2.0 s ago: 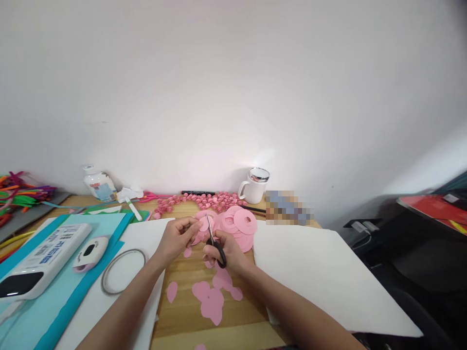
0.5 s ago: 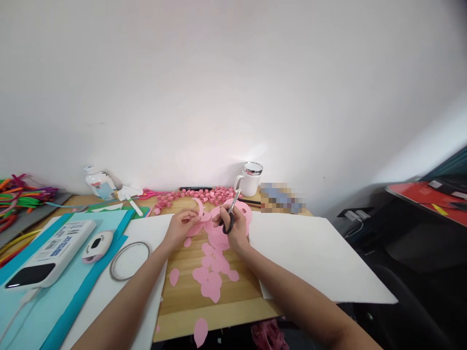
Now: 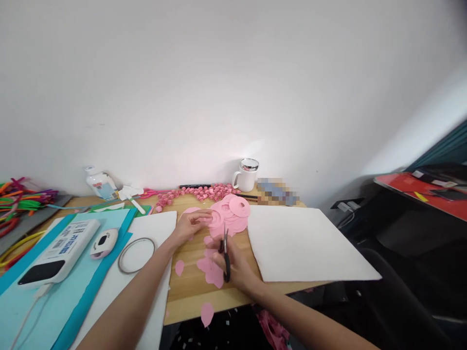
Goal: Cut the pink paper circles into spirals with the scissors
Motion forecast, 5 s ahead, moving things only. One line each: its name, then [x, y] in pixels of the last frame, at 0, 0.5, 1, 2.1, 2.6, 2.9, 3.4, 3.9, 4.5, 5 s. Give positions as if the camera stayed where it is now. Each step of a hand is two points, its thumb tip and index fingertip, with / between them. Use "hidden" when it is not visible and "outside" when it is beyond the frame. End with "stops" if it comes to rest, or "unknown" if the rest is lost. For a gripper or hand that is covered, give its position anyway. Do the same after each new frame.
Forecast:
black-handled scissors: [226, 256] [201, 272] [197, 233] [204, 227] [231, 177] [241, 195] [237, 198] [222, 205] [219, 214] [213, 223]
pink paper spiral: [212, 219] [211, 220] [211, 220] [213, 210] [226, 201] [228, 208] [228, 210] [231, 204] stops
pink paper circle: [191, 212] [191, 212] [191, 212] [191, 212] [191, 212] [191, 212] [189, 217] [188, 205] [198, 190] [194, 190]
bunch of pink paper scraps: [212, 266] [197, 299] hidden hidden hidden hidden hidden hidden hidden hidden
left hand: [210, 221]/[213, 218] [188, 206]/[190, 204] [189, 208]/[190, 206] [189, 217]/[191, 219] [200, 221]/[194, 217] [197, 217]/[194, 220] [189, 215]/[192, 221] [184, 204]/[184, 209] [199, 206]/[200, 217] [203, 210]/[200, 224]
right hand: [210, 257]/[215, 248] [186, 275]/[190, 266] [186, 229]/[187, 235] [209, 228]/[204, 225] [231, 183]/[228, 179] [241, 198]/[238, 193] [231, 199]/[232, 193] [209, 207]/[215, 204] [207, 217]/[211, 215] [201, 233]/[206, 221]

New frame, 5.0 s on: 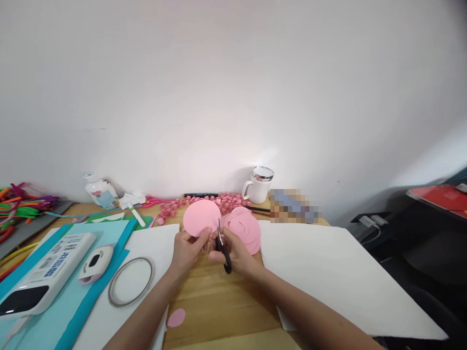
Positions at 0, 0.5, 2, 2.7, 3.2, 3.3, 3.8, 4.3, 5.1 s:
right hand: [208, 262]/[214, 244] [208, 256]/[214, 246] [207, 258]/[215, 247] [208, 255]/[217, 247] [208, 257]/[218, 245] [208, 256]/[218, 245] [208, 252]/[216, 246] [210, 257]/[217, 243] [208, 256]/[214, 246]

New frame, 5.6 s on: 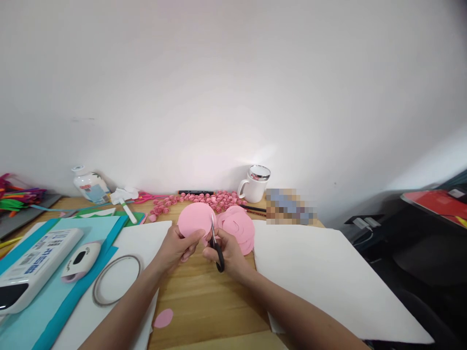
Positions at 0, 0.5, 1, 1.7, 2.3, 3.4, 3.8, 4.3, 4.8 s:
left hand: [205, 231]/[193, 248] [203, 226]/[195, 246] [205, 231]/[191, 248] [204, 230]/[190, 246] [204, 229]/[192, 245] [202, 233]/[190, 241] [199, 224]/[196, 235] [205, 231]/[193, 246] [203, 231]/[192, 245]
right hand: [199, 255]/[207, 244] [198, 254]/[207, 246] [199, 254]/[212, 233] [201, 249]/[212, 234] [199, 254]/[209, 235] [201, 249]/[211, 232] [200, 252]/[208, 235] [199, 259]/[209, 232] [199, 257]/[208, 231]

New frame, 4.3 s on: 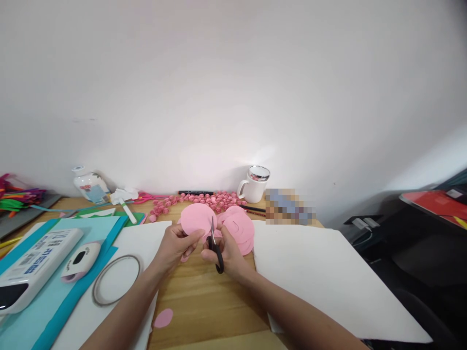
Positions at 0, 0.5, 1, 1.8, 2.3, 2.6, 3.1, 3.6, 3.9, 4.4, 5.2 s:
left hand: [205, 231]/[193, 246] [203, 231]/[192, 244] [204, 232]/[194, 242] [199, 225]/[194, 233] [201, 228]/[192, 238] [204, 231]/[196, 242] stops
right hand: [199, 258]/[209, 232] [199, 257]/[208, 231] [200, 252]/[208, 231] [200, 250]/[207, 233] [198, 253]/[205, 234] [200, 252]/[210, 230] [201, 251]/[210, 230] [202, 249]/[210, 230] [203, 248]/[210, 230] [199, 253]/[208, 233] [202, 248]/[209, 231]

